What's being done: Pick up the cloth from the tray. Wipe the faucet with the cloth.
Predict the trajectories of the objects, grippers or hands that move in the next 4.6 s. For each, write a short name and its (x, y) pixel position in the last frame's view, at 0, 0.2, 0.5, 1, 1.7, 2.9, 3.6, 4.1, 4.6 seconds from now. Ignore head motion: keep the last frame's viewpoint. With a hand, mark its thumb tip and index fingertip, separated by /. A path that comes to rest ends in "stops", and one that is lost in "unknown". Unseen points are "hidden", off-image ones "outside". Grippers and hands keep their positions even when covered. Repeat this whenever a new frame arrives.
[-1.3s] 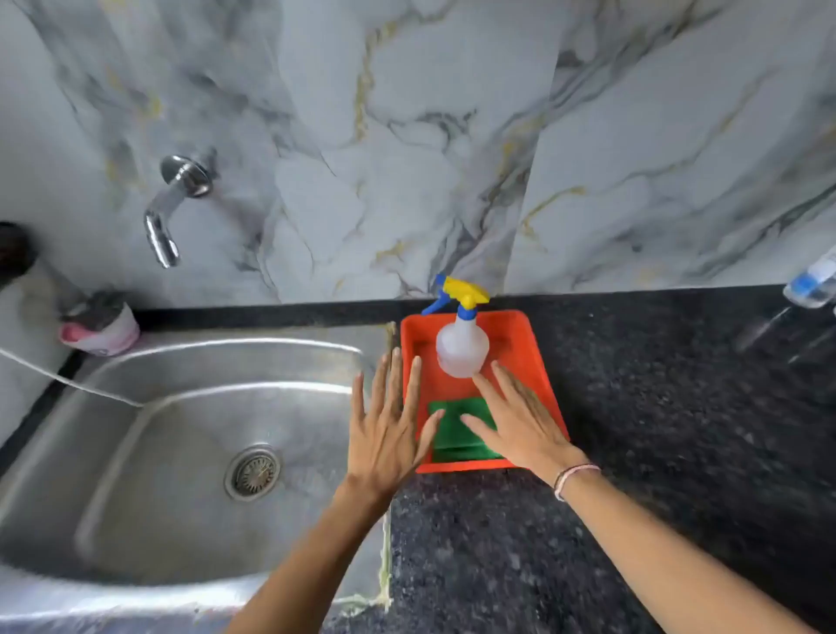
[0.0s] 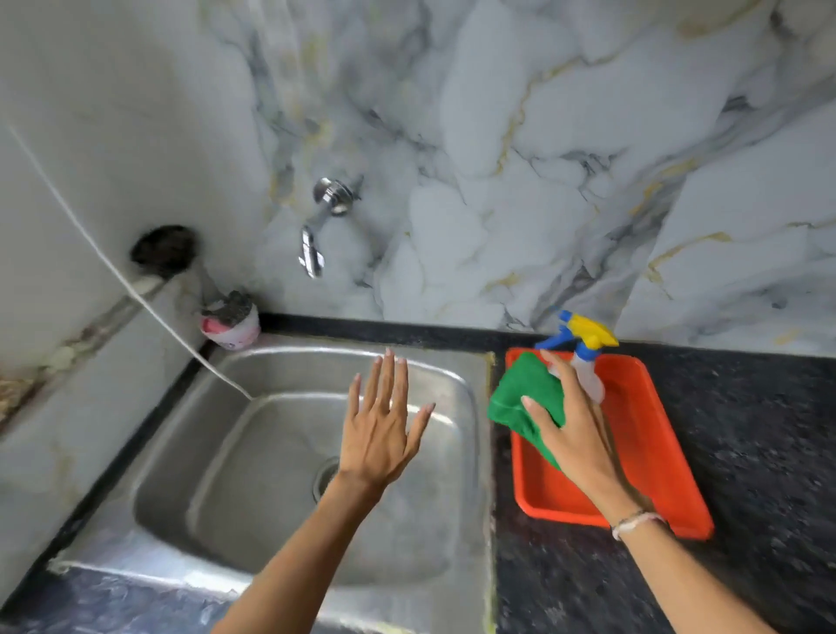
green cloth: (525, 403) (440, 352) (345, 242) (321, 157) (360, 236) (344, 259) (310, 225) (317, 163) (286, 184)
left hand: (427, 403)/(398, 362) (329, 325)/(308, 287) (230, 149)/(212, 103) (281, 100)/(262, 47) (277, 103)/(260, 51) stops
right hand: (527, 402)/(541, 359) (448, 350)/(460, 306) (367, 238)/(377, 201) (352, 172)/(325, 138) (386, 258)/(365, 228) (343, 283)/(351, 246) (323, 229)/(301, 223) (351, 179)/(324, 147) (307, 197)/(293, 192)

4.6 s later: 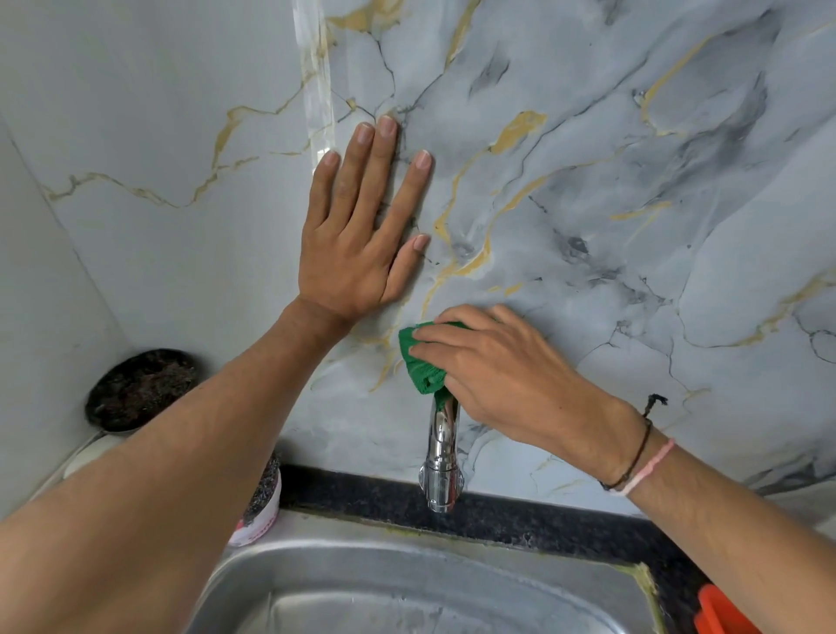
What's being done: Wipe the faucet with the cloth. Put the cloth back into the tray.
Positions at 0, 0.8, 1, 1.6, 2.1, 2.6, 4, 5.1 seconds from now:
green cloth: (423, 357) (450, 394) (442, 385) (438, 392) (437, 496) (453, 415) (436, 471) outside
left hand: (412, 223)/(406, 146) (409, 220)/(404, 142) (411, 219)/(404, 142) (409, 220)/(403, 144) (410, 221)/(407, 144) (411, 224)/(407, 145) (410, 226)/(404, 149) outside
right hand: (442, 367)/(409, 350) (460, 362)/(469, 349) (439, 354)/(472, 346) (411, 432)/(436, 364) (413, 509)/(449, 467) (473, 359)/(401, 374) (406, 475)/(478, 436) outside

